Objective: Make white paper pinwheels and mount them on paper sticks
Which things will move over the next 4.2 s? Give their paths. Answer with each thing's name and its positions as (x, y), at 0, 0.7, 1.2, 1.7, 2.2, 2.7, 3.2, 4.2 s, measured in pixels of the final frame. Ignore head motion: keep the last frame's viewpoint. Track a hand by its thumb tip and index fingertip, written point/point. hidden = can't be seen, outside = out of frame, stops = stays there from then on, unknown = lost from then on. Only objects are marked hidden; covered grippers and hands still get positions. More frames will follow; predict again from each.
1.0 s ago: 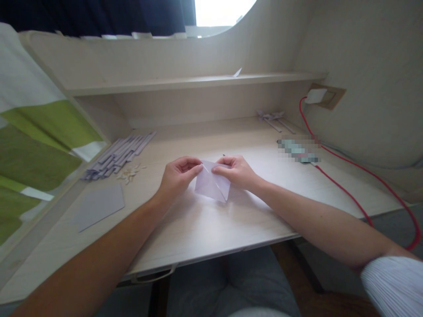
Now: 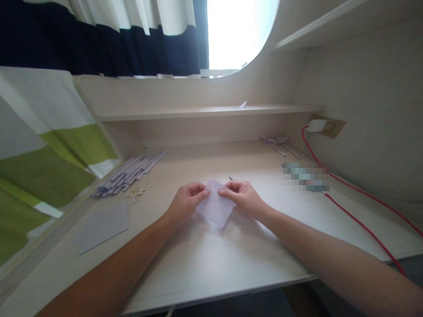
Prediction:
white paper square with diagonal slits: (216, 205) (179, 209) (112, 192) (118, 189) (125, 187) (197, 214) (211, 216) (215, 225)
small cotton swab pin: hidden hidden hidden hidden hidden (219, 178) (220, 185) (221, 200)
left hand: (213, 192)/(212, 194) (182, 196)/(180, 198) (111, 181)/(111, 183) (115, 179)/(114, 180) (120, 177)/(118, 179) (198, 198)/(194, 201) (212, 201)/(208, 204) (218, 205)/(215, 217)
right hand: (219, 191)/(220, 194) (201, 175)/(202, 176) (153, 186)/(155, 181) (144, 185)/(145, 179) (163, 170)/(165, 168) (220, 180)/(214, 176) (240, 212)/(236, 216) (222, 202)/(224, 202)

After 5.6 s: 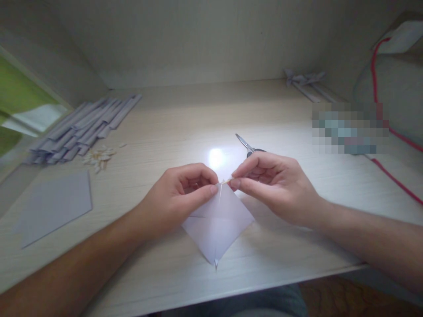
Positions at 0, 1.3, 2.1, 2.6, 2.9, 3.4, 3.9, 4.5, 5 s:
white paper square with diagonal slits: (218, 221) (222, 223) (221, 222) (219, 222) (217, 223) (215, 221) (213, 225) (186, 279) (214, 245)
small cotton swab pin: (227, 181) (229, 184) (229, 185) (229, 185) (228, 186) (228, 186) (225, 190) (227, 187) (230, 178)
left hand: (221, 189)/(219, 193) (225, 191)/(225, 194) (225, 191)/(224, 195) (224, 193)/(223, 196) (225, 193)/(223, 196) (224, 192)/(222, 195) (226, 192)/(224, 198) (207, 226)/(209, 216) (214, 215)/(220, 208)

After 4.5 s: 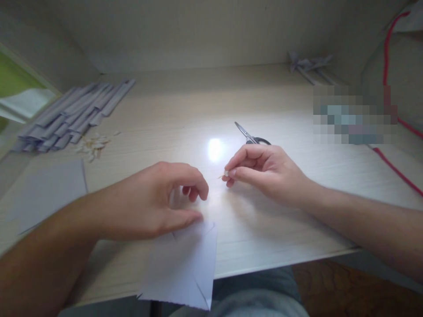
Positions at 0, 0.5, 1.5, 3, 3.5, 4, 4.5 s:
white paper square with diagonal slits: (182, 262) (210, 231) (212, 219) (211, 199) (213, 203) stops
small cotton swab pin: (224, 174) (227, 166) (224, 191) (222, 186) (223, 177) (221, 181) (221, 182)
left hand: (203, 213)/(205, 203) (211, 203)/(217, 196) (209, 186)/(218, 182) (209, 175)/(213, 180) (215, 181)/(215, 184) (213, 185)/(218, 186) (212, 185)/(219, 185)
right hand: (229, 174)/(228, 172) (233, 165)/(232, 165) (237, 189)/(229, 194) (236, 189)/(227, 190) (237, 178)/(231, 181) (236, 183)/(229, 185) (234, 184)/(227, 186)

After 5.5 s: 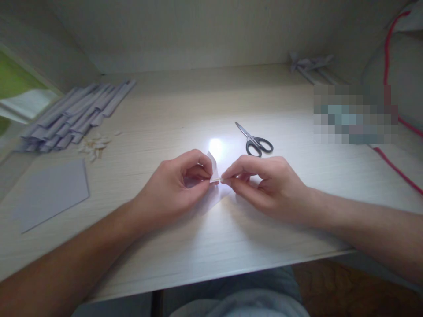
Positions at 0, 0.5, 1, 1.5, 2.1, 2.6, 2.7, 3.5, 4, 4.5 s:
white paper square with diagonal slits: (214, 188) (214, 188) (214, 187) (214, 175) (205, 179) (207, 179) (204, 187) (202, 185) (206, 178) (201, 171)
small cotton swab pin: (220, 180) (220, 180) (220, 180) (220, 184) (221, 183) (217, 188) (216, 194) (222, 193) (225, 171) (227, 164)
left hand: (212, 182)/(214, 180) (212, 182)/(217, 186) (215, 182)/(218, 188) (215, 186)/(219, 188) (202, 169)/(199, 157) (206, 168)/(212, 150) (207, 169)/(216, 152) (199, 162)/(201, 163) (194, 155)/(195, 158) (190, 150)/(187, 153)
right hand: (234, 181)/(226, 183) (235, 181)/(226, 182) (234, 182)/(226, 184) (229, 186)/(224, 184) (229, 186)/(221, 186) (230, 189)/(222, 190) (231, 192)/(222, 195) (232, 191)/(221, 194) (226, 172)/(226, 170) (228, 166)/(229, 164)

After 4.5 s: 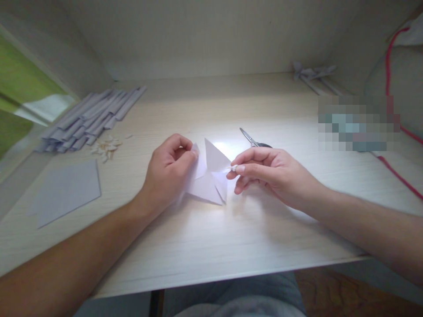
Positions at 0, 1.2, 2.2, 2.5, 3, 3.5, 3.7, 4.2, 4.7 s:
white paper square with diagonal slits: (208, 174) (222, 190) (226, 185) (227, 185) (228, 183) stops
small cotton swab pin: (233, 168) (231, 177) (230, 177) (228, 178) (227, 180) (228, 180) (228, 180) hidden hidden
left hand: (198, 154)/(195, 157) (215, 173)/(223, 176) (221, 181)/(226, 179) (225, 183)/(227, 181) (220, 185)/(228, 181) (218, 184)/(228, 181) (218, 185)/(227, 181) (221, 186)/(228, 184) (223, 187)/(229, 186)
right hand: (234, 170)/(234, 168) (236, 176)/(232, 176) (235, 178)/(231, 179) (236, 181)/(231, 182) (238, 182)/(230, 182) (239, 183)/(232, 183) (240, 183)/(231, 184) (239, 184)/(229, 186) (237, 187)/(230, 188)

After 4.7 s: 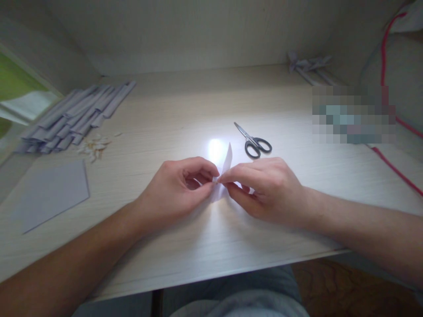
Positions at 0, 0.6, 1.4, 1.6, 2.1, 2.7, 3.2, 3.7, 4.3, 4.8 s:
white paper square with diagonal slits: (221, 178) (221, 179) (221, 177) (221, 177) (221, 177) (221, 177) (221, 177) (218, 177) (212, 184) (212, 183)
left hand: (217, 185)/(222, 183) (212, 186)/(221, 184) (216, 183)/(222, 183) (216, 184)/(223, 183) (215, 184)/(222, 185) (217, 185)/(223, 184) (216, 183)/(219, 176) (216, 180)/(214, 174) (216, 176)/(218, 177) (215, 176)/(221, 179)
right hand: (231, 184)/(224, 185) (231, 182)/(225, 184) (233, 182)/(226, 183) (235, 183)/(227, 183) (236, 184)/(228, 187) (232, 183)/(223, 184) (226, 182)/(224, 182) (224, 184)/(226, 182) stops

